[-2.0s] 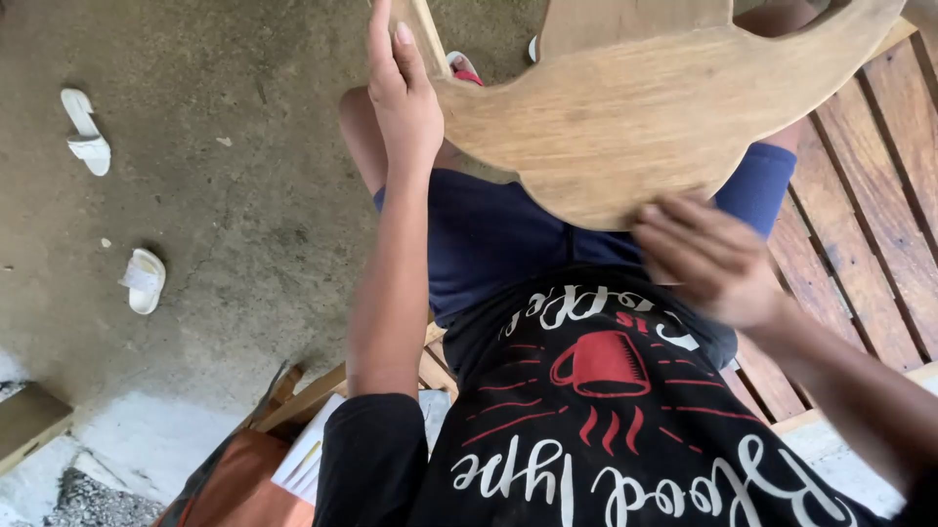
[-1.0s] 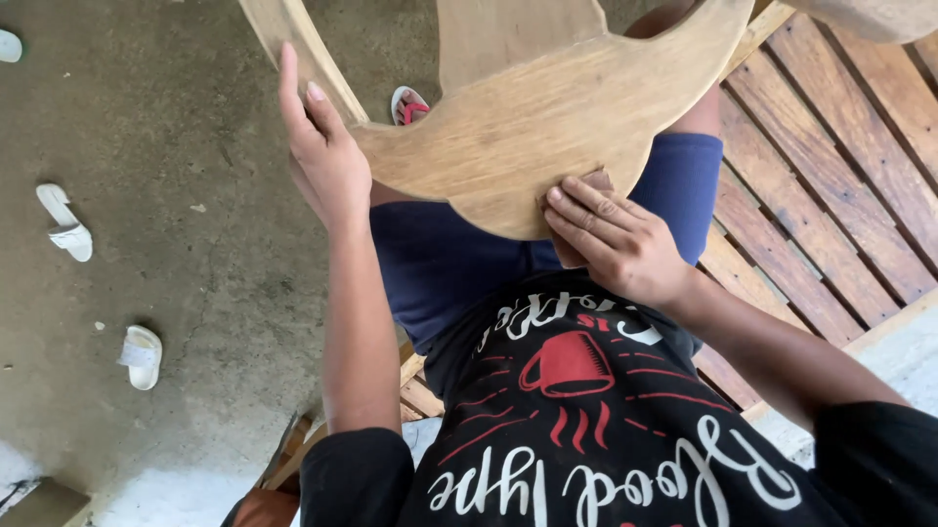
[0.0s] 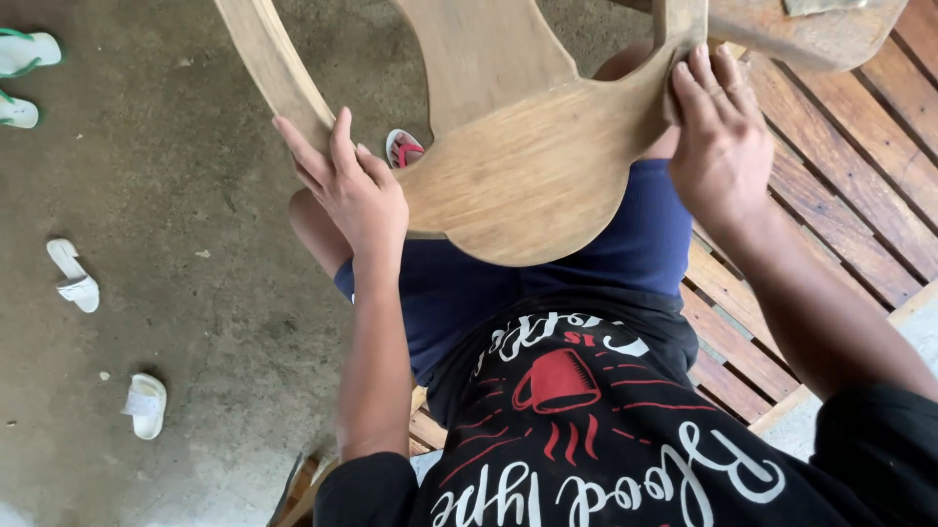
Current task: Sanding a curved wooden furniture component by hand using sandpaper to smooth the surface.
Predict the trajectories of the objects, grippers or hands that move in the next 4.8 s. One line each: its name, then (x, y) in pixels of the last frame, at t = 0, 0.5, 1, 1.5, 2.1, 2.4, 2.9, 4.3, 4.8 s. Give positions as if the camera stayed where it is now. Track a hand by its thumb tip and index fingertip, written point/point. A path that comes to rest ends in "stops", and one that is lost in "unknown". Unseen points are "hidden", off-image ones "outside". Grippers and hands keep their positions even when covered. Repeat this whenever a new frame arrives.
curved wooden chair backrest: (506, 110) (503, 110) (502, 95) (501, 107) (501, 102) (499, 96) (504, 99) (372, 113) (355, 86)
folded reddish-brown sandpaper: (677, 85) (690, 69) (634, 114) (552, 214) (620, 121) (448, 189) (524, 171) hidden (554, 66)
left hand: (357, 152)/(344, 108) (352, 162)/(354, 119) (350, 160)/(353, 119) (350, 162)/(356, 123) (340, 156)/(347, 128) (336, 157)/(344, 128) (321, 185)/(325, 147) (332, 241)/(326, 234) (391, 218)/(354, 205)
right hand: (689, 109)/(675, 68) (695, 75)/(701, 40) (650, 112)/(639, 73) (536, 240)/(534, 198) (608, 155)/(615, 98) (442, 218)/(428, 173) (526, 196)/(499, 156) (631, 72)/(589, 28) (587, 61)/(533, 45)

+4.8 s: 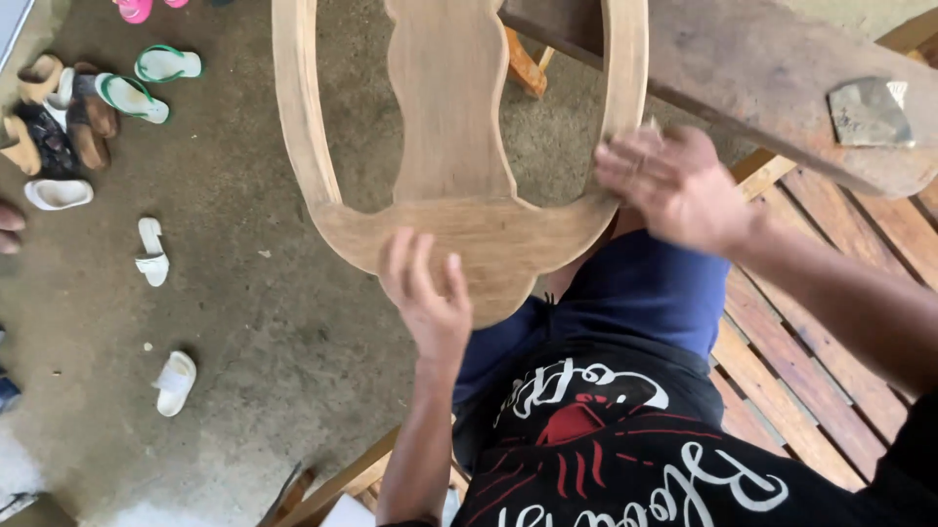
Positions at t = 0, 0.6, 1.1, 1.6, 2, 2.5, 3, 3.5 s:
folded reddish-brown sandpaper: (619, 158) (606, 156) (603, 177) (604, 183) (612, 153) (650, 74) (633, 159) (642, 47)
left hand: (454, 257)/(427, 240) (600, 256)/(567, 199) (603, 256)/(565, 200) (601, 253)/(565, 199) (601, 253)/(566, 198) (603, 248)/(569, 193) (605, 251)/(574, 195) (605, 242)/(574, 195)
right hand: (648, 159)/(603, 139) (660, 151)/(589, 155) (646, 178)/(589, 180) (642, 184)/(597, 176) (637, 179)/(590, 172) (672, 121)/(623, 116) (635, 176)/(604, 174) (646, 79)/(620, 72)

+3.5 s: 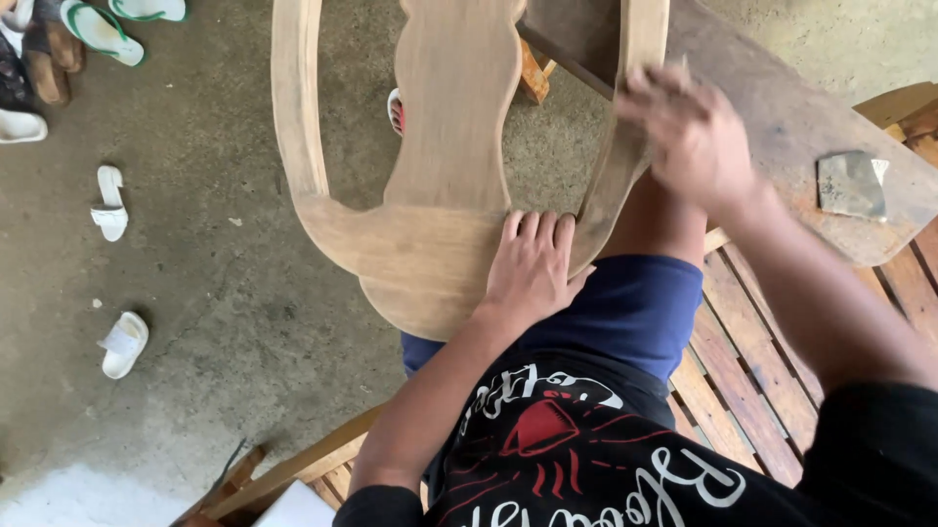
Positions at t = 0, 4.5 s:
curved wooden chair backrest: (451, 146) (460, 110)
folded reddish-brown sandpaper: (652, 85) outside
right hand: (651, 117)/(627, 106) outside

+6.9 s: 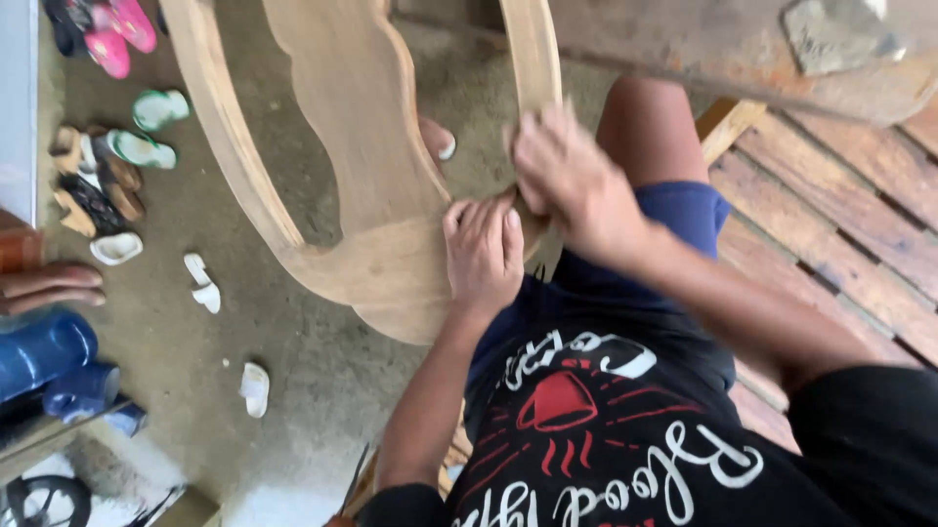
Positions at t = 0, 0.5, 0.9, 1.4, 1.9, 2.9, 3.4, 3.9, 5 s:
curved wooden chair backrest: (374, 146) (363, 149) (356, 163) (352, 188) (351, 190) (335, 170) (338, 216) (326, 220) (371, 152)
folded reddish-brown sandpaper: (528, 158) (493, 5) (505, 26) (518, 50) (531, 74) (540, 165) (545, 204) (365, 75) (545, 133)
left hand: (512, 215)/(517, 196) (517, 218)/(519, 193) (514, 216)/(516, 191) (516, 222)/(516, 196) (513, 217)/(515, 193) (510, 227)/(511, 197) (456, 260)/(444, 230) (393, 268)/(369, 242) (496, 184)/(482, 145)
right hand: (524, 179)/(518, 149) (502, 3)/(508, 16) unknown

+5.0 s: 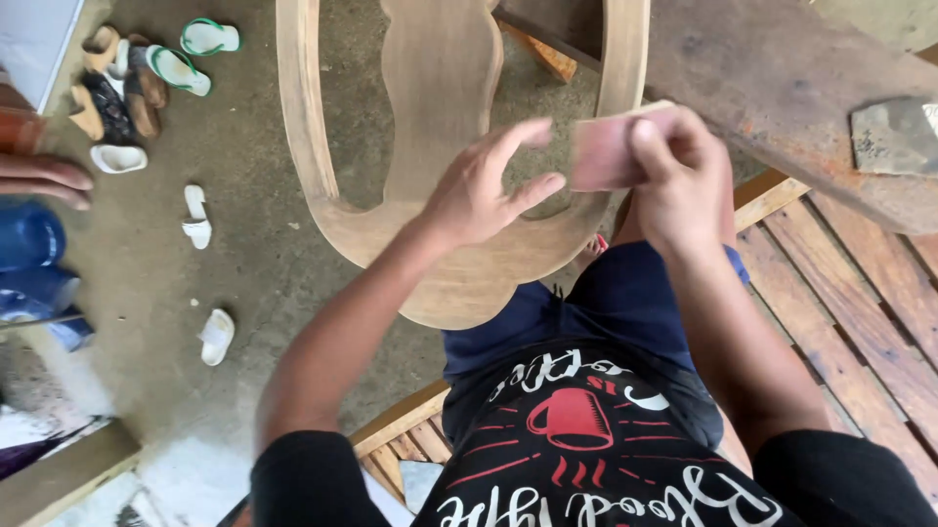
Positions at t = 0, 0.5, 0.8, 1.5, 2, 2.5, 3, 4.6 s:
folded reddish-brown sandpaper: (613, 149) (495, 155) (496, 91) (507, 183) (498, 125) (499, 177) (510, 169) (503, 153)
left hand: (556, 183)/(551, 145) (486, 171)/(495, 179) (467, 137)/(486, 150) (469, 155)/(465, 159) (463, 176)/(494, 182) (488, 192)/(485, 197) (488, 202)/(483, 201) (486, 202)/(484, 200)
right hand: (631, 118)/(638, 139) (750, 43)/(761, 49) (752, 38)/(755, 44) (750, 37)/(753, 58) (757, 38)/(767, 77) (759, 34)/(771, 84) (768, 60)/(774, 97) (797, 55)/(806, 98)

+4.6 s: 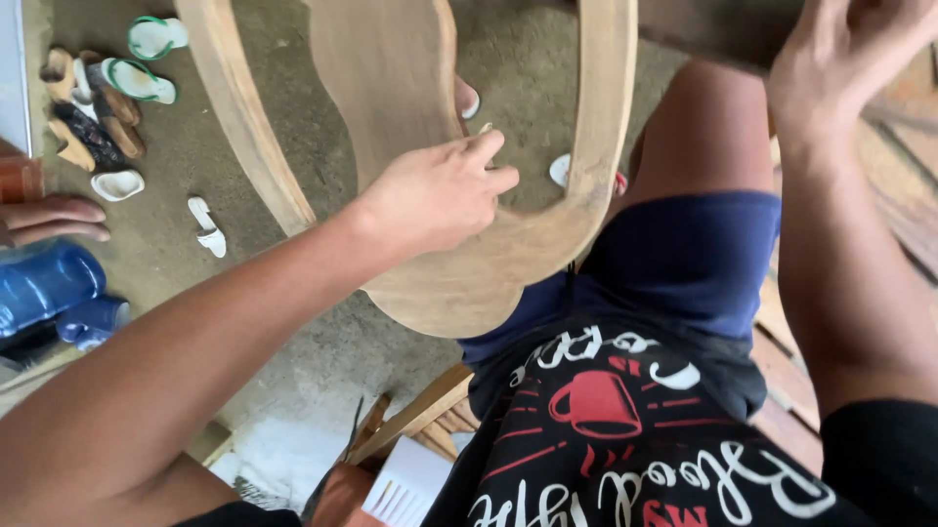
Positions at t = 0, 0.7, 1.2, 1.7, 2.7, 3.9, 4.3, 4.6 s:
curved wooden chair backrest: (403, 129) (403, 129) (403, 129) (403, 129) (417, 126) (418, 126) (421, 119) (415, 104)
folded reddish-brown sandpaper: (485, 146) (487, 167) (467, 54) (462, 53) outside outside outside outside
left hand: (476, 208)/(474, 203) (447, 121)/(445, 159) (441, 120)/(454, 117) (418, 145)/(448, 134) (349, 45)/(339, 60) (350, 41)/(340, 61) (350, 44)/(350, 72) (348, 42)/(343, 65)
right hand: outside/(864, 13) outside/(868, 3) outside/(856, 19) outside (509, 40)/(492, 44) outside outside/(496, 25) (502, 48)/(480, 52)

